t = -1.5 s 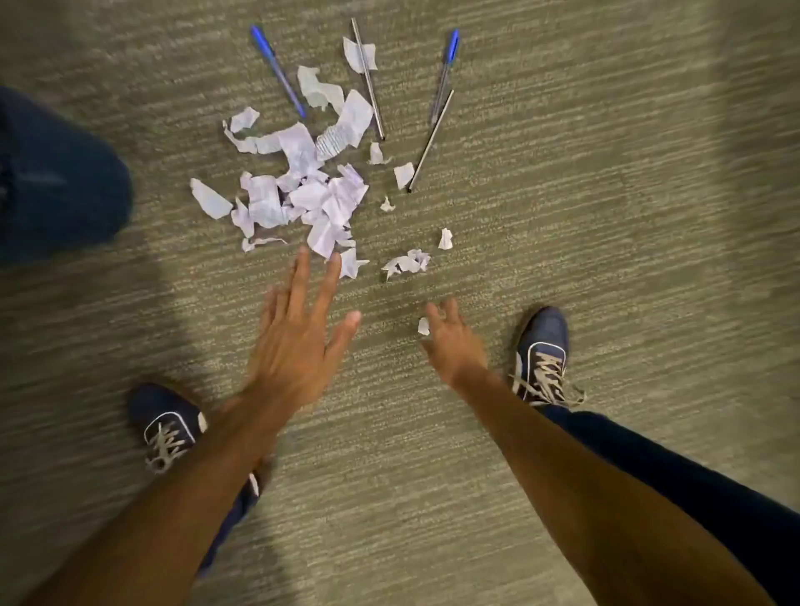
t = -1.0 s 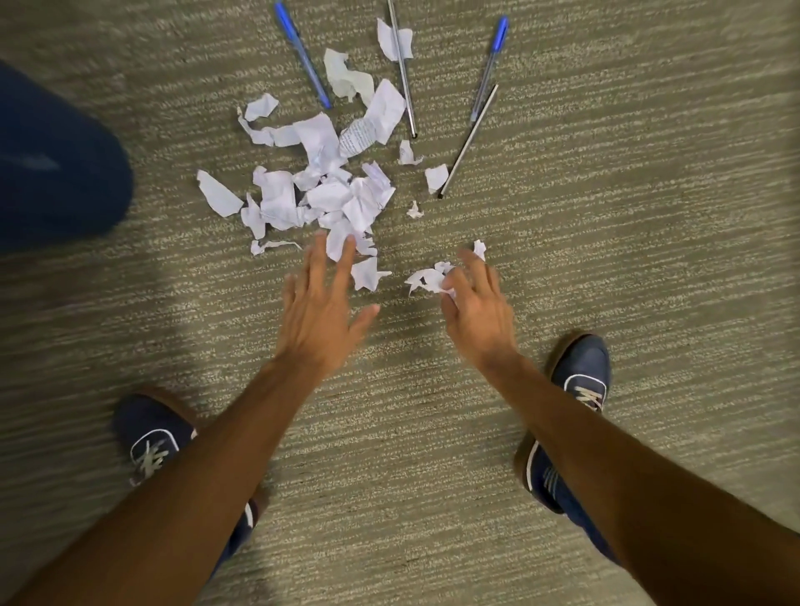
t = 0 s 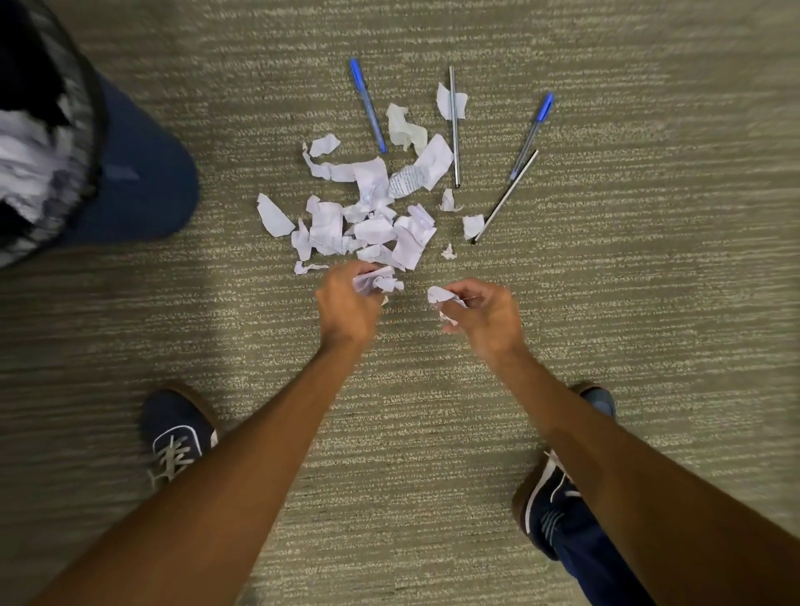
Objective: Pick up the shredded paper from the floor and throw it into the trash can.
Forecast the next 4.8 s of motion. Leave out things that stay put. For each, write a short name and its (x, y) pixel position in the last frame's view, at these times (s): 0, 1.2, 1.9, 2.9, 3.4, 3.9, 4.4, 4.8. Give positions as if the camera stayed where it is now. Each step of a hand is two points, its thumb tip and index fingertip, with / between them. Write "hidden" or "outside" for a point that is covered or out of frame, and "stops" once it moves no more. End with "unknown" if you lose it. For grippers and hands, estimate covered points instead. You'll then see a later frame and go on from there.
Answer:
handful of paper scraps: (376, 281) outside hidden hidden hidden hidden hidden hidden
handful of paper scraps: (444, 300) outside hidden hidden hidden hidden hidden hidden
handful of paper scraps: (374, 231) (374, 231) (374, 231) (369, 228) (360, 266) (115, 171) outside hidden
handful of paper scraps: (414, 235) (414, 235) (414, 235) (403, 252) (405, 257) (157, 124) outside hidden
left hand: (382, 291)/(376, 269) outside (230, 293)/(198, 229) (369, 256)/(372, 229) (347, 270)/(346, 252) (100, 177)/(77, 166) outside outside
right hand: (439, 306)/(439, 293) outside (326, 278)/(326, 238) (413, 257)/(403, 219) (404, 261)/(407, 239) (142, 149)/(142, 123) outside outside

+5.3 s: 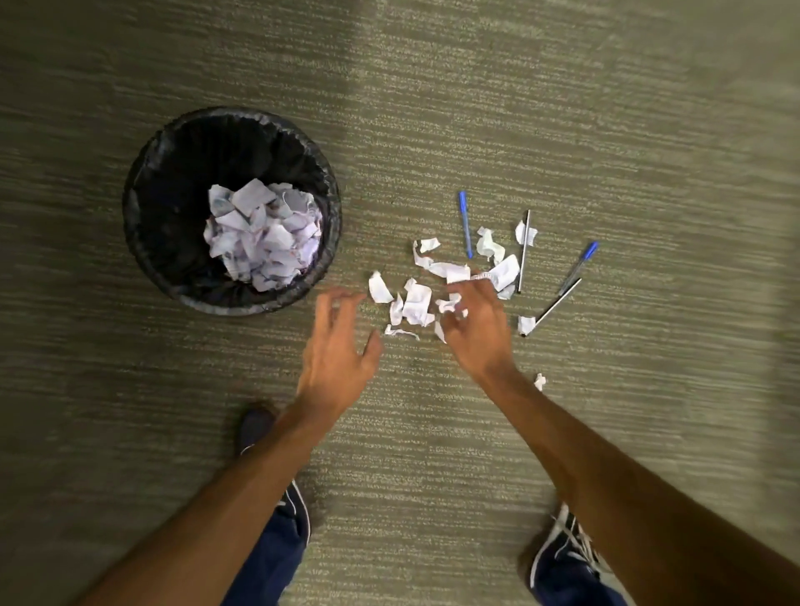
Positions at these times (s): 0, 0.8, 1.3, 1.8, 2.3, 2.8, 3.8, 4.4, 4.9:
handful of paper scraps: (381, 290) (395, 308) (398, 328) (353, 272) (183, 225) hidden hidden hidden hidden
handful of paper scraps: (418, 302) (421, 310) (430, 316) (417, 267) (260, 205) hidden hidden hidden hidden
handful of paper scraps: (431, 265) (431, 265) (431, 265) (431, 265) (431, 265) (431, 265) (431, 265) (420, 305) (374, 291)
handful of paper scraps: (462, 274) (462, 274) (462, 274) (462, 274) (462, 274) (462, 274) (462, 274) (459, 300) (438, 268)
left hand: (376, 332)/(365, 294) (393, 329)/(401, 291) (388, 331)/(391, 327) (348, 280)/(344, 272) (203, 235)/(195, 222) (214, 238)/(150, 183) (441, 325)/(440, 252) (425, 305)/(413, 289) (398, 271)/(359, 266)
right hand: (448, 314)/(449, 285) (433, 337)/(419, 301) (442, 330)/(443, 317) (397, 284)/(400, 272) (261, 221)/(259, 213) (283, 245)/(258, 218) (454, 312)/(453, 257) (459, 308)/(458, 303) (436, 266)/(432, 255)

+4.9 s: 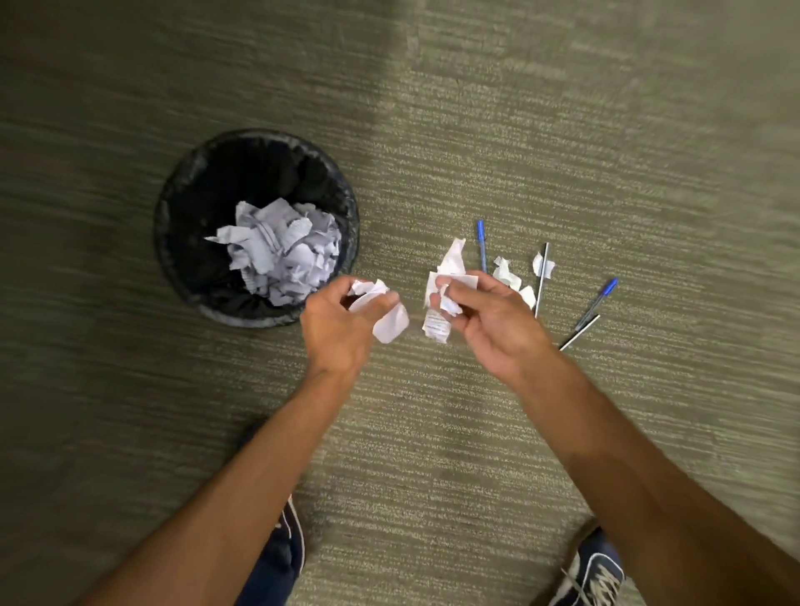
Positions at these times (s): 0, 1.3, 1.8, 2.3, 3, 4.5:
handful of paper scraps: (380, 310) (207, 242) hidden hidden hidden hidden
handful of paper scraps: (446, 290) (256, 221) hidden hidden hidden hidden
handful of paper scraps: (516, 301) (516, 301) (516, 301) (516, 301) (516, 301) (449, 285)
handful of paper scraps: (538, 356) (538, 356) (538, 356) (538, 356) (538, 356) (490, 307)
left hand: (405, 291)/(367, 284) (262, 269)/(268, 232) (427, 374)/(423, 341) (442, 335)/(424, 312) (477, 342)/(475, 337) (458, 286)/(447, 256)
right hand: (444, 289)/(441, 277) (311, 270)/(298, 257) (526, 419)/(525, 408) (555, 411)/(550, 402) (526, 383)/(516, 366) (493, 312)/(497, 300)

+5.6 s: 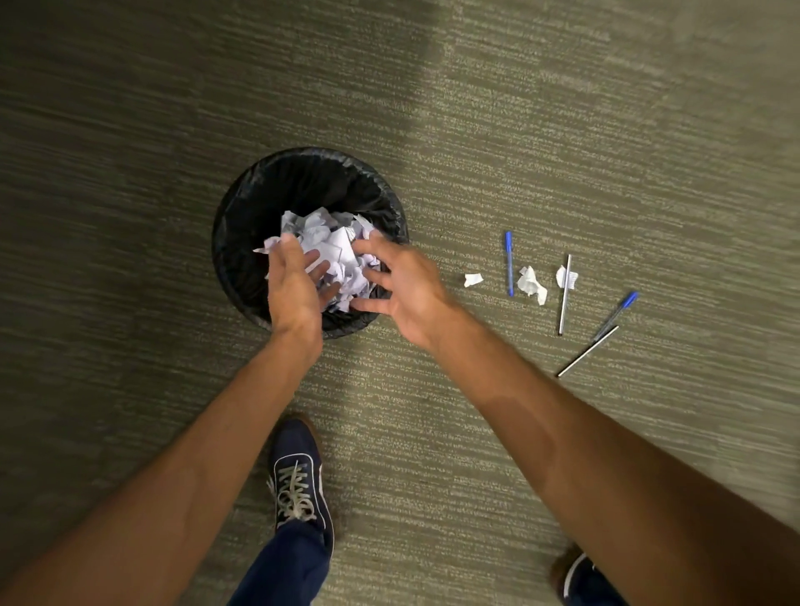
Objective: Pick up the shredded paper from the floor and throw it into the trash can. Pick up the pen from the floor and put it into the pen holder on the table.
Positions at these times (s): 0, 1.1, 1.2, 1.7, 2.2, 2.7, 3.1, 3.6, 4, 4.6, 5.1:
small paper scrap: (472, 280) (472, 280) (472, 280) (472, 280) (479, 277) (474, 285) (481, 279) (392, 264) (305, 272) hidden hidden
crumpled paper scraps: (532, 285) (532, 285) (532, 285) (532, 285) (532, 285) (526, 300) (536, 299) (444, 274) (345, 262) (342, 260) hidden
left hand: (283, 233)/(298, 235) (500, 349)/(483, 306) (508, 341)/(492, 295) (499, 302)/(486, 265) (480, 293)/(486, 263) (465, 287)/(474, 274) (484, 279)/(483, 270) (394, 275)/(397, 263) (304, 279)/(301, 262) (321, 268)/(331, 239) (493, 344)/(514, 339)
right hand: (369, 241)/(353, 249) (543, 344)/(545, 331) (552, 334)/(555, 316) (580, 284)/(569, 262) (561, 276)/(563, 271) (538, 294)/(524, 283) (538, 290)/(539, 286) (444, 269)/(447, 257) (347, 265)/(343, 256) (355, 233)/(340, 236) (557, 327)/(562, 332)

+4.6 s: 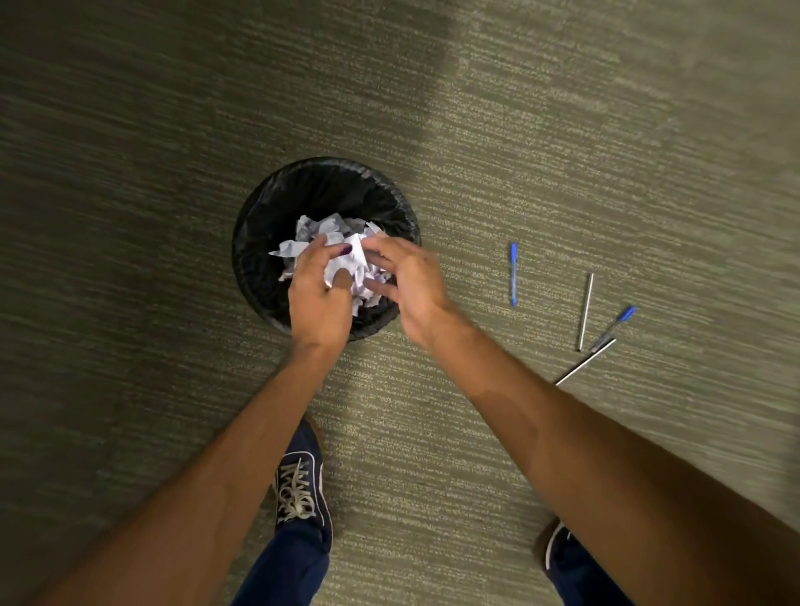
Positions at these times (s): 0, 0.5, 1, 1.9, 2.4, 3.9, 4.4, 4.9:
clear pen with blue cap: (612, 329) (612, 329) (612, 329) (612, 329) (612, 329) (613, 324) (543, 274) (514, 264)
black and silver striped pencil: (585, 361) (585, 361) (591, 364) (559, 318) (562, 321) (529, 338) (502, 327) (484, 312)
black and silver striped pencil: (586, 312) (586, 312) (586, 312) (593, 312) (571, 313) (515, 334) (494, 324) (480, 307)
left hand: (342, 275)/(353, 249) (500, 354)/(520, 350) (539, 361)/(551, 363) (563, 324)/(565, 323) (568, 330)/(566, 323) (531, 334)/(539, 341) (516, 321)/(518, 327) (490, 304)/(504, 310)
right hand: (376, 244)/(361, 246) (561, 340)/(565, 346) (572, 361)/(588, 373) (594, 340)/(595, 337) (577, 342)/(578, 339) (597, 337)/(608, 336) (543, 298)/(541, 293) (525, 288)/(522, 282)

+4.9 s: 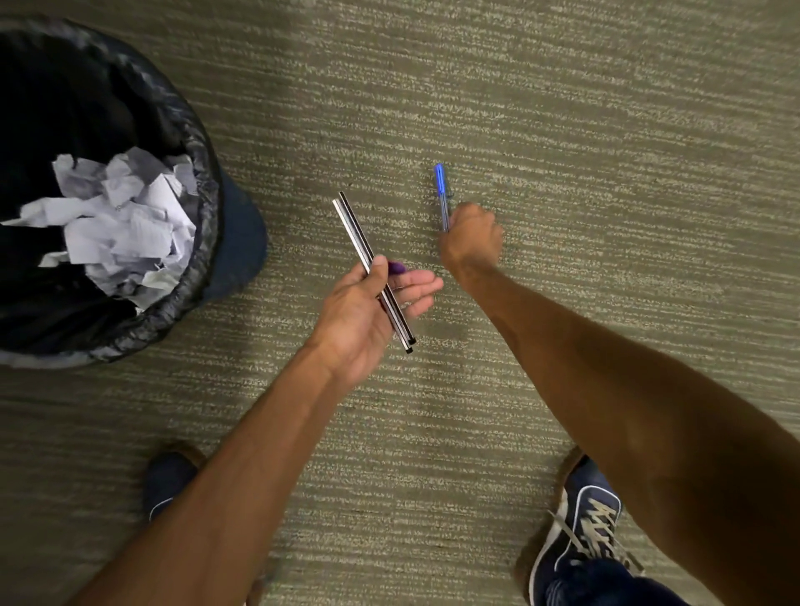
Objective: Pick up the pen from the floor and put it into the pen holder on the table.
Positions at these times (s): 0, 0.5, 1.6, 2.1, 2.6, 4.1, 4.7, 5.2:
blue ballpoint pen: (444, 206) (460, 156) hidden hidden hidden hidden hidden hidden
clear pen with blue cap: (442, 200) (468, 148) hidden hidden hidden hidden hidden hidden
black and silver striped pencil: (372, 275) (269, 258) hidden hidden hidden hidden hidden hidden
black and silver striped pencil: (378, 269) (289, 247) hidden hidden hidden hidden hidden hidden
left hand: (382, 261)/(404, 268) (288, 234)/(329, 240) unknown
right hand: (464, 233)/(459, 224) (439, 204)/(441, 197) unknown

